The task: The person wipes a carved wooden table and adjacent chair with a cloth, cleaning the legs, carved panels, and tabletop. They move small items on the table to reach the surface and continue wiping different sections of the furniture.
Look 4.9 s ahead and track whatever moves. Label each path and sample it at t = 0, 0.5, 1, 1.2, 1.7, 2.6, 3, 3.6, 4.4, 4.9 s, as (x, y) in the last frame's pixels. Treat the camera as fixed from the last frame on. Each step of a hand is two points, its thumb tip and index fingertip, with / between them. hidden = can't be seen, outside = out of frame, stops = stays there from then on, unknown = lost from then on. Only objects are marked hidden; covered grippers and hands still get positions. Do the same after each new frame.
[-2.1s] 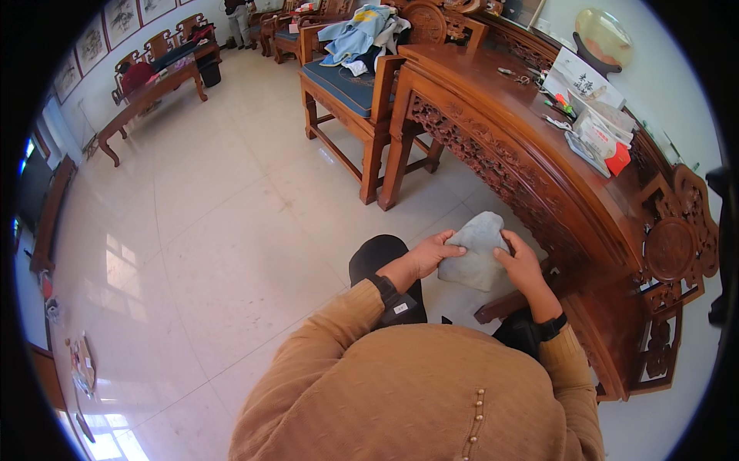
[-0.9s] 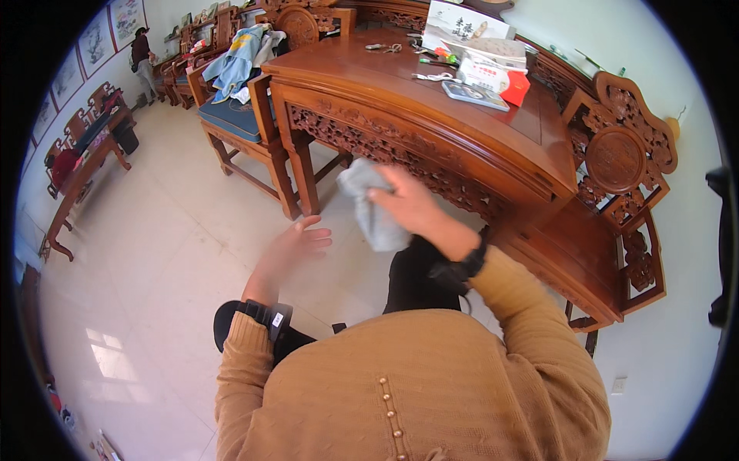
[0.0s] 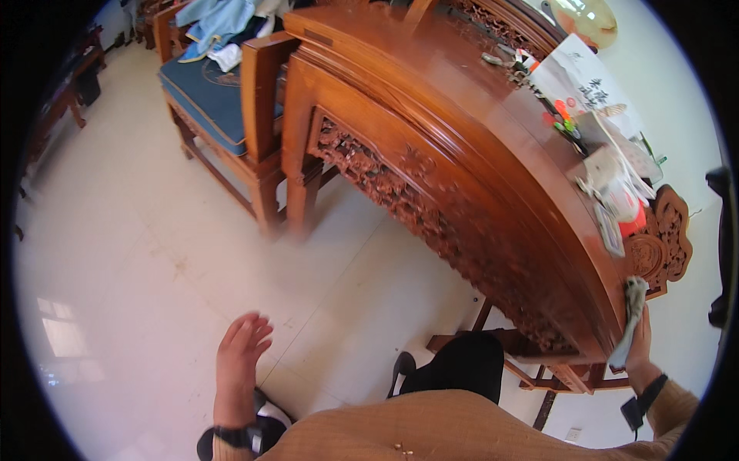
gray-green cleaning cloth: (629, 320) (628, 330) (614, 329) (607, 329) (592, 329) (681, 213) (602, 222) (586, 169) (581, 162) (588, 171)
left hand: (246, 322)/(256, 315) (311, 348)/(319, 347) (319, 356)/(320, 348) (335, 213)/(347, 195) (501, 143)/(495, 113) (476, 136)/(470, 117) (466, 141)/(465, 114) (466, 144)/(464, 117) (469, 140)/(464, 115) (466, 137)/(460, 115)
right hand: (639, 313)/(637, 296) (638, 306)/(624, 298) (623, 320)/(621, 301) (619, 324)/(614, 305) (597, 336)/(606, 312) (689, 209)/(687, 204) (600, 225)/(606, 216) (587, 169)/(587, 161) (579, 166)/(577, 154) (585, 170)/(586, 161)

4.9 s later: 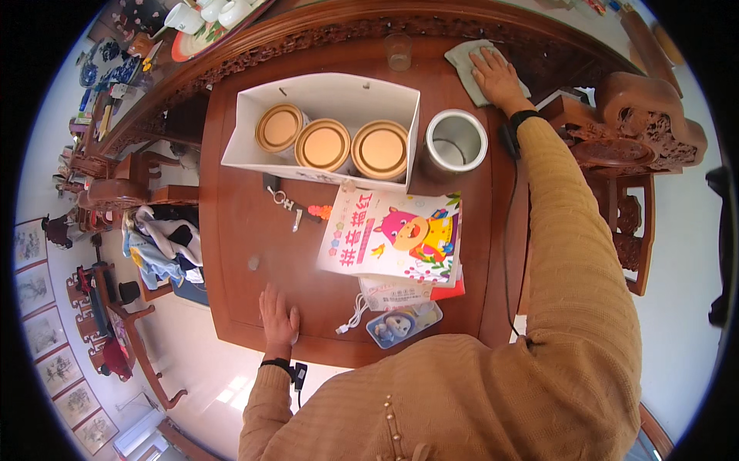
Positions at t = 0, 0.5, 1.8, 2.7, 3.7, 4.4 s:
gray-green cleaning cloth: (480, 70) (498, 150) (504, 184) (414, 342) (309, 251) (261, 292)
left hand: (294, 308)/(283, 288) (295, 301)/(286, 278) (298, 295)/(288, 273) (237, 294)/(226, 278) (234, 288)/(222, 270) (236, 288)/(223, 270)
right hand: (475, 74)/(471, 56) (492, 153)/(489, 131) (497, 187)/(503, 164) (410, 342)/(415, 330) (300, 254)/(302, 234) (260, 297)/(250, 280)

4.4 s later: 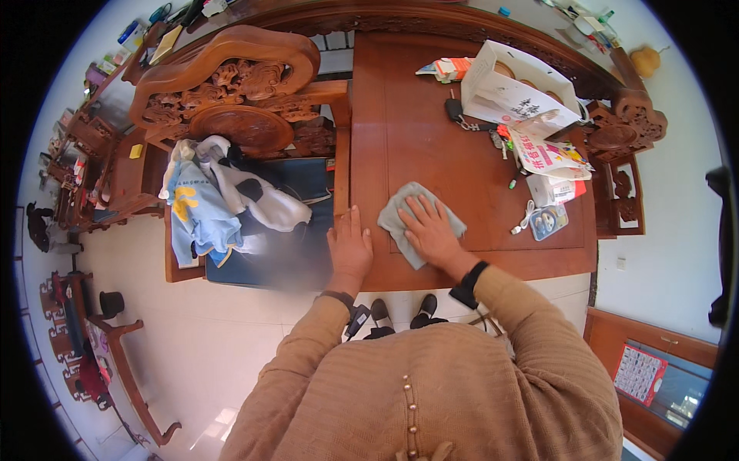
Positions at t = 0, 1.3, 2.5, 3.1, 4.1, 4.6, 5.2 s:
gray-green cleaning cloth: (418, 222) (396, 225) (563, 260) (387, 215) (408, 145) (401, 101) (434, 86)
left hand: (366, 231)/(353, 207) (349, 230)/(333, 210) (349, 229)/(333, 210) (349, 250)/(345, 231) (351, 228)/(338, 216) (354, 240)/(332, 223) (355, 240)/(333, 227)
right hand: (412, 230)/(406, 209) (393, 231)/(384, 212) (561, 264)/(567, 252) (375, 226)/(369, 203) (398, 151)/(398, 129) (396, 105)/(395, 89) (435, 63)/(437, 67)

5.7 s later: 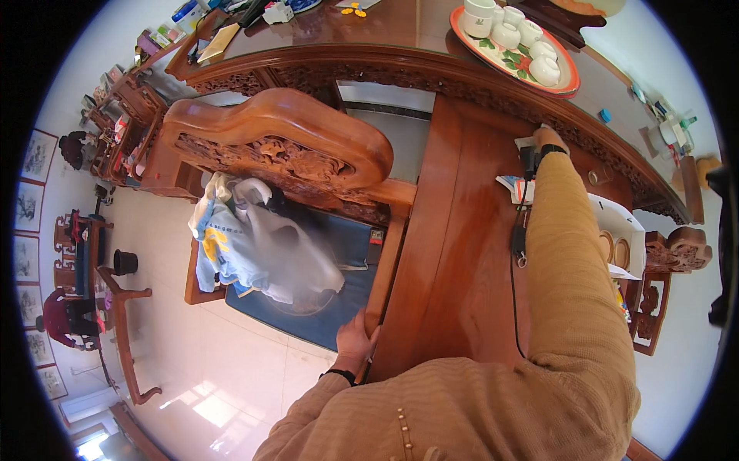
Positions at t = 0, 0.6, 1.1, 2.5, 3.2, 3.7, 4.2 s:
gray-green cleaning cloth: (484, 146) (453, 109) (507, 129) (458, 135) (467, 188) (459, 191) (433, 319)
right hand: (537, 134)/(543, 136) (465, 108)/(469, 103) (494, 126)/(500, 121) (451, 148)/(445, 128) (461, 203)/(457, 177) (465, 207)/(452, 188) (433, 340)/(419, 322)

